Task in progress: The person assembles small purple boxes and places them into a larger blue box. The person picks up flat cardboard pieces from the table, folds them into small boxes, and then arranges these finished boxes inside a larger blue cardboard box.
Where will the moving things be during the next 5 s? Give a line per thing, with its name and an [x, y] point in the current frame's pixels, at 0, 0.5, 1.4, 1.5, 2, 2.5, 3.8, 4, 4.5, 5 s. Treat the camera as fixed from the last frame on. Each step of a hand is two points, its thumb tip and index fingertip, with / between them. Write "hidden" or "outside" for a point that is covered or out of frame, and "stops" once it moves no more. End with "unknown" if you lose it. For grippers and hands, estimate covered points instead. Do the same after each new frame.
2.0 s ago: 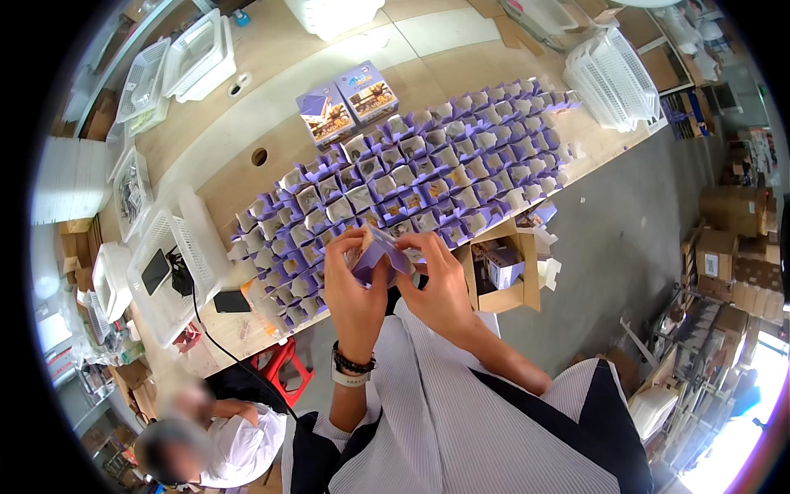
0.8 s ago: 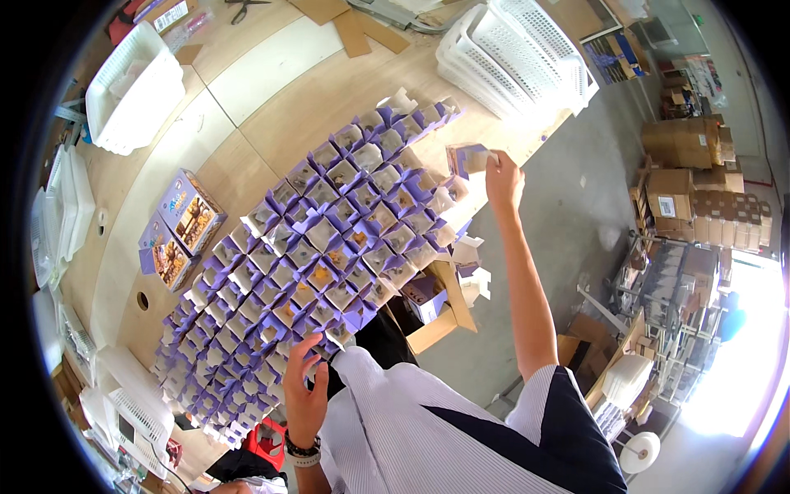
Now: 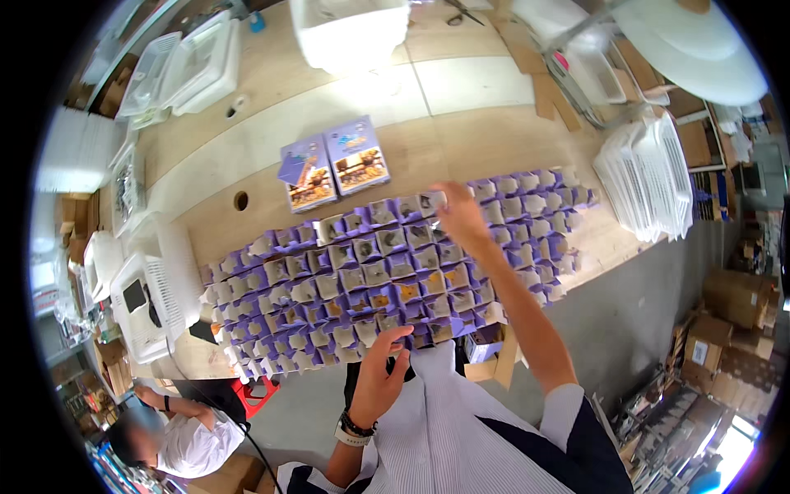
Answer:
small purple box: [294, 168] [305, 167] [295, 401] [291, 405] [264, 418] [266, 410] [455, 325] [567, 273] [581, 234] [572, 213]
left hand: [407, 353]/[409, 330] [336, 381]/[334, 361] [312, 406]/[290, 384] [309, 410]/[284, 390] [266, 413]/[247, 397] [278, 409]/[249, 385] [438, 358]/[430, 334] [460, 366]/[460, 340] [427, 360]/[431, 337] [419, 363]/[418, 341]
right hand: [440, 204]/[435, 186] [312, 182]/[325, 156] [323, 392]/[314, 364] [316, 396]/[308, 368] [286, 409]/[282, 382] [288, 395]/[290, 391] [479, 331]/[484, 324] [584, 280]/[583, 281] [595, 229]/[592, 224] [573, 207]/[578, 196]

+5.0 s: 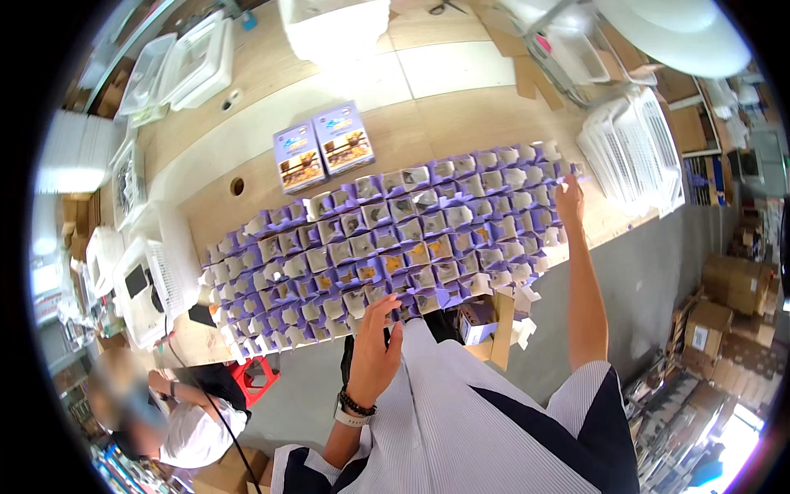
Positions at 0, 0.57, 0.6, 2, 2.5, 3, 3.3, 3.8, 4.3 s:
large purple printed display box: [343, 138] [343, 138] [343, 138] [306, 314] [294, 310] [295, 303] [296, 306] [280, 302] [297, 330]
left hand: [399, 326]/[398, 303] [320, 340]/[314, 323] [314, 344]/[309, 328] [281, 350]/[251, 306] [253, 351]/[236, 312] [246, 344]/[238, 306] [239, 342]/[237, 306] [246, 350]/[222, 311] [227, 334]/[227, 308]
right hand: [560, 186]/[564, 175] [351, 159]/[370, 122] [350, 162]/[372, 124] [333, 370]/[343, 316] [320, 363]/[327, 340] [349, 359]/[352, 340] [340, 342]/[341, 346] [298, 358]/[316, 318] [312, 373]/[322, 337]

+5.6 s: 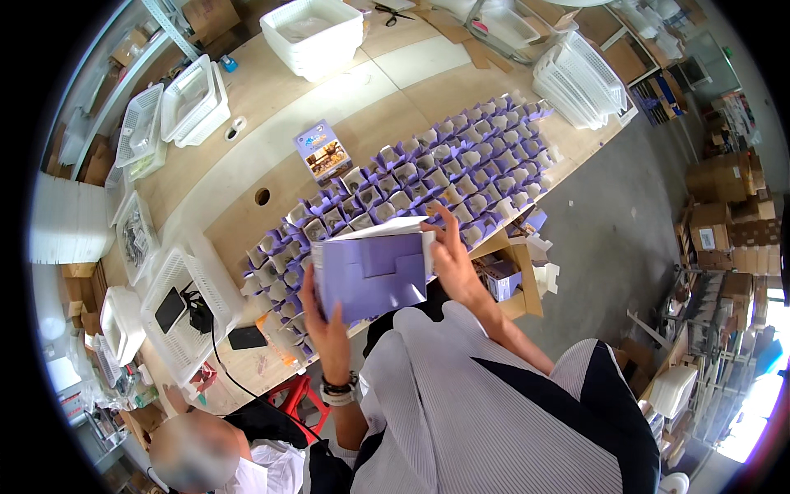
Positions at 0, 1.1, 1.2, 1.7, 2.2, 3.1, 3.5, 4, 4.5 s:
large purple printed display box: [372, 269] [366, 296] [381, 302] [376, 256] [397, 255] [373, 271] [397, 277] [384, 246] [343, 246]
bunch of small purple printed boxes: hidden hidden hidden hidden [389, 236] [363, 248] hidden hidden hidden
pair of small purple printed boxes: hidden hidden hidden hidden [414, 291] [393, 314] hidden hidden hidden
left hand: [340, 298]/[310, 267] [305, 298]/[294, 266] [334, 307]/[318, 262] [372, 265]/[322, 245] [340, 281]/[347, 293] [331, 297]/[350, 275] [352, 297]/[359, 262] [393, 264]/[330, 223] [309, 265]/[277, 234]
right hand: [433, 244]/[438, 208] [437, 299]/[412, 255] [424, 303]/[401, 259] [408, 284]/[414, 240] [438, 262]/[438, 254] [428, 285]/[436, 253] [410, 290]/[402, 244] [384, 269]/[368, 245] [347, 252]/[332, 244]

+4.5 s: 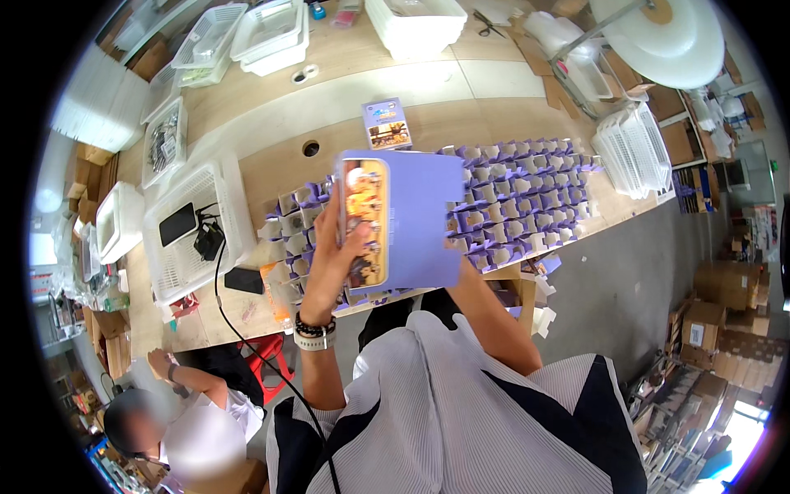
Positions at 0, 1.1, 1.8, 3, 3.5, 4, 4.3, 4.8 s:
large purple printed display box: [397, 222] [346, 214] [365, 220] [338, 223] [322, 239] [312, 261] [314, 255] [327, 245]
bunch of small purple printed boxes: hidden hidden hidden [375, 188] [401, 127] [387, 130] [395, 129] [395, 129]
pair of small purple printed boxes: hidden hidden hidden hidden [349, 267] [340, 292] [341, 283] [339, 277]
left hand: [366, 227]/[336, 187] [305, 233]/[319, 216] [319, 236]/[333, 219] [308, 238]/[327, 219] [287, 276]/[297, 256] [277, 304]/[291, 280] [280, 292]/[289, 271] [285, 281]/[303, 260]
right hand: [397, 229]/[380, 217] [354, 218]/[355, 197] [372, 198]/[381, 163] [377, 189]/[393, 144] [393, 140]/[415, 106] [376, 134]/[394, 108] [379, 116]/[386, 97] [361, 285]/[327, 267]

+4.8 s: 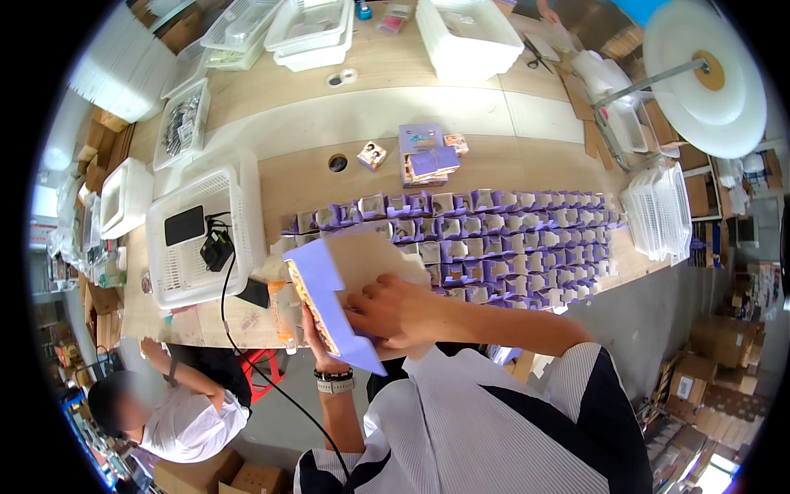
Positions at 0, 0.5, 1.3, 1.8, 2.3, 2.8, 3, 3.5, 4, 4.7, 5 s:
large purple printed display box: [349, 290] [346, 278] [323, 288] [332, 289] [410, 294] [563, 364] [539, 362] [512, 336] stops
pair of small purple printed boxes: [356, 319] [357, 319] [427, 140] [431, 157] [431, 157] [431, 157] [431, 157] [431, 157] [431, 157] hidden hidden
small purple box: hidden hidden hidden hidden hidden [427, 161] [427, 161] [427, 161] [427, 161] [471, 217] [493, 308]
left hand: [298, 316]/[319, 296] [311, 309]/[320, 291] [288, 319]/[302, 298] [313, 315]/[313, 296] [343, 291]/[370, 278] [481, 311]/[493, 300] [475, 313]/[484, 303] [450, 310]/[458, 298] [458, 309]/[466, 302] [446, 315]/[439, 291] [484, 309]/[478, 276]
right hand: [379, 335]/[347, 313] [369, 331]/[345, 296] [437, 164]/[445, 128] [439, 170]/[430, 132] [455, 310]/[454, 289] [557, 387]/[556, 383] [539, 379]/[537, 381] [528, 344]/[526, 344] [520, 246]/[522, 232] [475, 238]/[473, 199] [502, 328]/[514, 276]

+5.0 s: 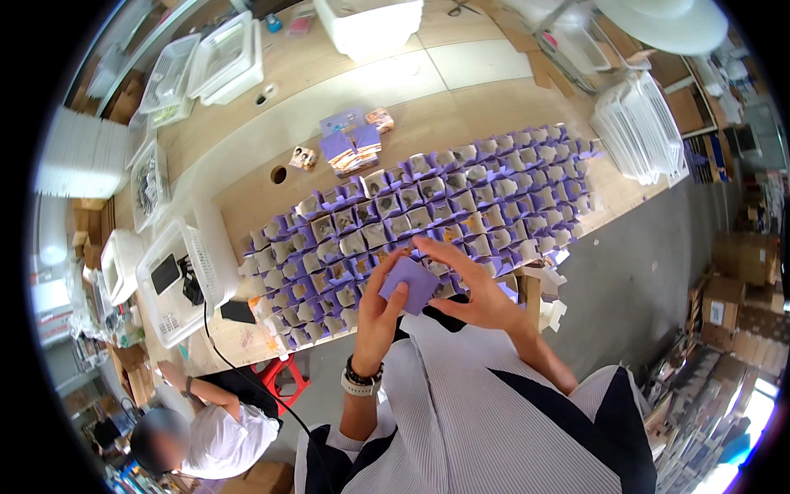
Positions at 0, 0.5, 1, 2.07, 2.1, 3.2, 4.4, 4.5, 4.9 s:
small purple box: [410, 284] [432, 283] [418, 296] [447, 290] [447, 291] [434, 285] [584, 228] [585, 225] hidden
left hand: [404, 286]/[397, 251] [425, 305]/[410, 259] [405, 311]/[395, 277] [429, 305]/[425, 285] [430, 303]/[426, 286] [416, 301]/[409, 297] [443, 279]/[448, 269] [443, 276]/[446, 269] [423, 278]/[427, 266]
right hand: [431, 303]/[420, 245] [442, 295]/[442, 249] [430, 310]/[431, 270] [440, 299]/[458, 271] [440, 299]/[458, 269] [459, 294]/[464, 280] [591, 226]/[587, 222] [595, 225]/[594, 221] [490, 174]/[485, 159]

